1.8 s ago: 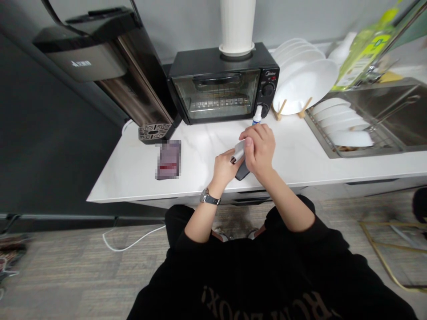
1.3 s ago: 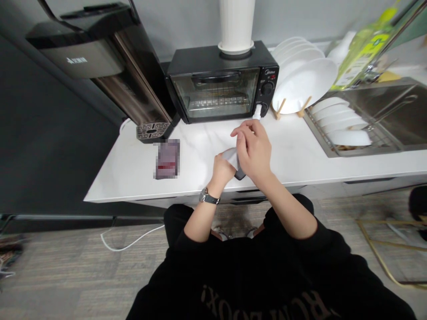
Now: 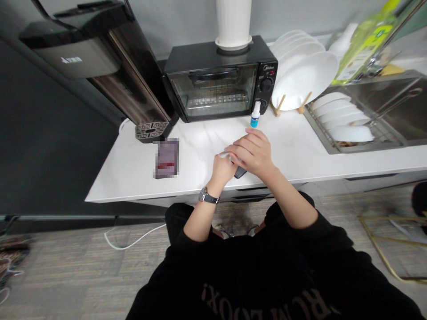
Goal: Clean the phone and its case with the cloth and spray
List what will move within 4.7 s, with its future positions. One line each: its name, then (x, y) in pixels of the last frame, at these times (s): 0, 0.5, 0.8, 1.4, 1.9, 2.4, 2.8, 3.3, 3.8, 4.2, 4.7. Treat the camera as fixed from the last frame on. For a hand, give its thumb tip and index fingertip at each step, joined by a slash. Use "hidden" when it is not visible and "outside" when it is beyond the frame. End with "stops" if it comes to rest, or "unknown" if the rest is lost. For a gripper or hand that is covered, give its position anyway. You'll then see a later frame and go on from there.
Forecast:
black smartphone: (251, 155) (267, 150) (238, 152) (241, 154) (241, 155) (242, 158) (242, 160) (243, 163) (249, 163) (254, 164) (255, 163)
light gray cleaning cloth: (228, 156) (225, 162) (245, 140) (237, 147) (240, 149) (238, 158) (239, 161) (242, 157) (247, 157) (256, 157) (258, 156)
left hand: (237, 154)/(239, 154) (239, 157)/(239, 156) (241, 152)/(241, 159) (240, 155)/(239, 157) (241, 156)/(239, 161) (239, 159)/(240, 160) (241, 158)/(242, 161) (242, 158)/(245, 158) (243, 158)/(247, 154) (244, 159)/(252, 151) (243, 160)/(251, 151)
right hand: (227, 151)/(227, 151) (225, 157)/(219, 152) (256, 126)/(238, 135) (246, 124)/(241, 143) (250, 128)/(242, 144) (242, 141)/(239, 151) (241, 143)/(241, 155) (249, 144)/(242, 156) (256, 135)/(245, 155) (272, 142)/(256, 156) (271, 141)/(253, 155)

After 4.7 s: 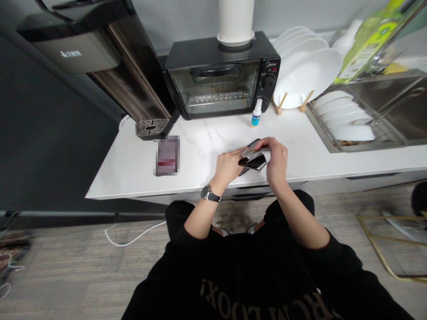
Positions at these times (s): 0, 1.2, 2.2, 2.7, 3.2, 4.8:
black smartphone: (256, 162) (252, 161) (251, 164) (249, 164) (259, 156) (252, 152)
light gray cleaning cloth: (260, 154) (249, 163) (253, 159) (248, 167) (272, 151) (260, 146)
left hand: (243, 158)/(252, 149) (245, 158)/(253, 149) (244, 158)/(254, 151) (245, 162)/(253, 150) (253, 159)/(239, 149) (242, 162)/(245, 159)
right hand: (272, 139)/(254, 153) (254, 150)/(251, 160) (268, 145)/(259, 159) (240, 170)/(241, 161) (277, 149)/(272, 150) (242, 157)/(250, 138)

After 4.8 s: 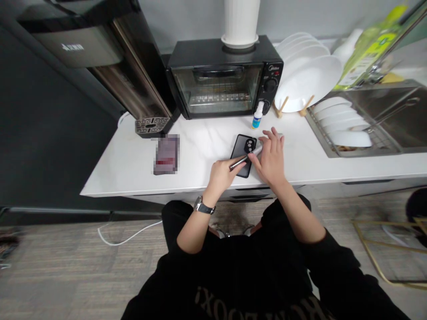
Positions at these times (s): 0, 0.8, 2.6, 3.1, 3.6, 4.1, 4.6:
light gray cleaning cloth: (262, 148) (242, 157) (254, 149) (242, 160) (230, 160) (225, 160) (243, 157)
left hand: (243, 164)/(245, 160) (236, 166)/(238, 166) (243, 163)/(242, 167) (241, 164)/(240, 166) (239, 162)/(239, 168) (234, 161)/(238, 166) (235, 163)/(239, 163)
right hand: (243, 158)/(251, 139) (224, 180)/(218, 161) (255, 139)/(249, 140) (240, 151)/(237, 142) (226, 160)/(222, 153) (221, 162)/(216, 155) (215, 170)/(208, 162)

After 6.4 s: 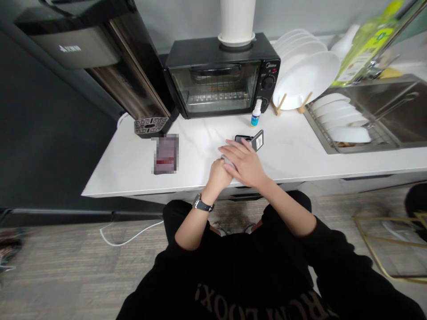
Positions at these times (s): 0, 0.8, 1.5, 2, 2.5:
black smartphone: (252, 148) (246, 153) (239, 157) (242, 154) (226, 147)
light gray cleaning cloth: (228, 162) (251, 140) (250, 142) (250, 144) (244, 147)
left hand: (237, 162)/(237, 166) (241, 160)/(237, 169) (240, 162)/(236, 170) (239, 162)/(241, 156) (229, 144)/(216, 140)
right hand: (223, 164)/(217, 151) (245, 136)/(243, 130) (235, 146)/(234, 144) (247, 146)/(243, 143) (239, 147)/(238, 148)

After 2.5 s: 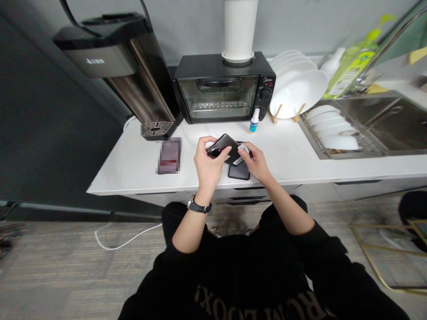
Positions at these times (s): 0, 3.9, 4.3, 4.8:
black smartphone: (227, 149) (253, 161) (249, 159) (254, 153)
light gray cleaning cloth: (244, 150) (257, 153) (267, 144) (229, 168)
left hand: (230, 147)/(218, 142) (251, 165)/(251, 160) (245, 164)/(240, 159) (234, 169)/(236, 164)
right hand: (239, 149)/(238, 151) (260, 145)/(263, 156) (277, 136)/(275, 153) (232, 170)/(226, 158)

